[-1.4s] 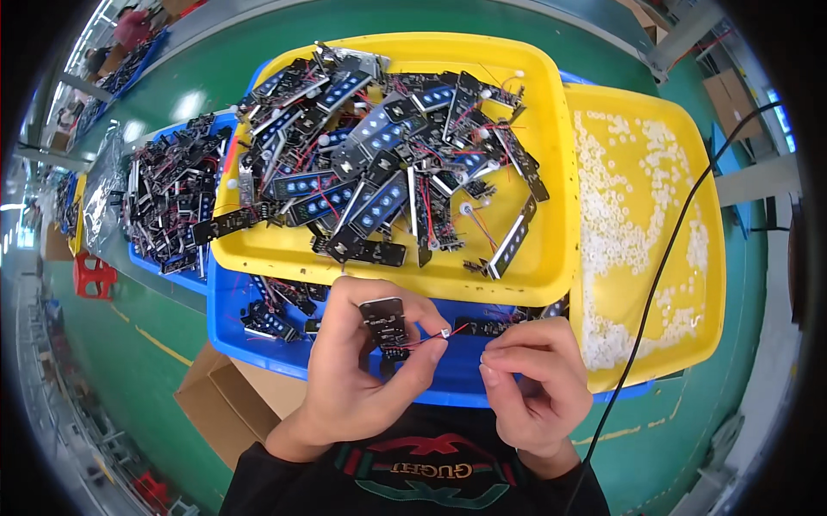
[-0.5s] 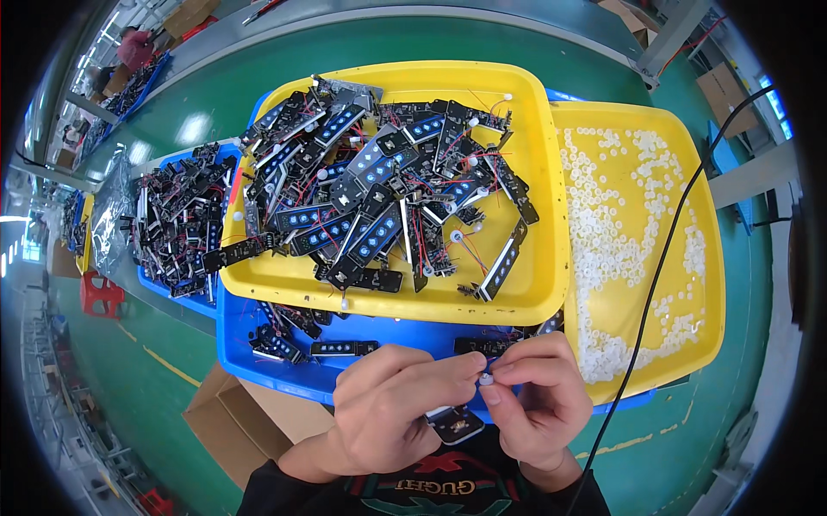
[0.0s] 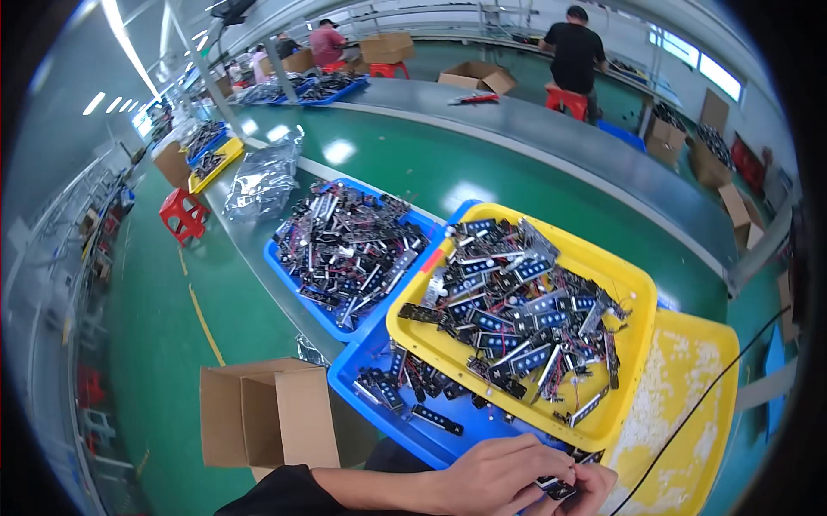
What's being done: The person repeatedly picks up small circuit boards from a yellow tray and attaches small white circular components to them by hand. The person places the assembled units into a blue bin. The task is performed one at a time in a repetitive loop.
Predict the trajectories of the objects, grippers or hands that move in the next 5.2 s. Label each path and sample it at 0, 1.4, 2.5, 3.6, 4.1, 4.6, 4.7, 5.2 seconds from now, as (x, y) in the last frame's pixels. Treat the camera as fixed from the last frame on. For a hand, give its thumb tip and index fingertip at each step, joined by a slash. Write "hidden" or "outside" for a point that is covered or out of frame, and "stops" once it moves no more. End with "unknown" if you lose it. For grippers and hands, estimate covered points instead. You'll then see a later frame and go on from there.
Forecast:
black LED circuit board with wires: (554, 486) (550, 344) stops
black LED circuit board with wires: (437, 419) (437, 419) (437, 419) (451, 431) (514, 454) (498, 437) (491, 441) (482, 497)
small white round cap: hidden hidden hidden hidden (528, 477) (545, 477) stops
left hand: (554, 483)/(567, 472) outside/(538, 489) outside (428, 437)/(450, 426) (505, 463)/(517, 431) (514, 471)/(521, 437) (517, 470)/(521, 444) (519, 476)/(521, 478)
right hand: (558, 478)/(578, 464) (618, 468)/(624, 462) (629, 480)/(635, 474) (498, 497)/(509, 475) (526, 480)/(539, 470) (538, 483)/(551, 472) stops

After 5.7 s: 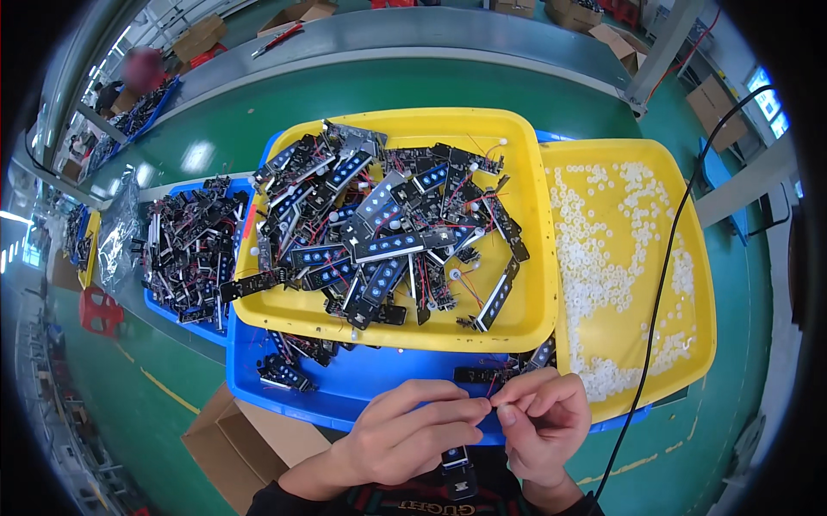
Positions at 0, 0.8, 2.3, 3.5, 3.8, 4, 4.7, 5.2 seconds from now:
black LED circuit board with wires: (456, 470) (527, 254) (475, 243) stops
black LED circuit board with wires: hidden hidden hidden hidden (325, 371) (317, 376) (376, 366) (419, 362)
left hand: (470, 427)/(469, 426) (464, 268)/(496, 221) (395, 369)/(411, 334) (333, 380)/(320, 353) (316, 382)/(305, 349) (309, 385)/(308, 360) (346, 371)/(353, 315) (398, 381)/(403, 343)
right hand: (497, 412)/(530, 405) (580, 352)/(592, 334) (612, 337)/(622, 324) (447, 400)/(438, 396) (445, 403)/(435, 398) (447, 401)/(437, 396) (447, 399)/(446, 386) (479, 409)/(492, 397)

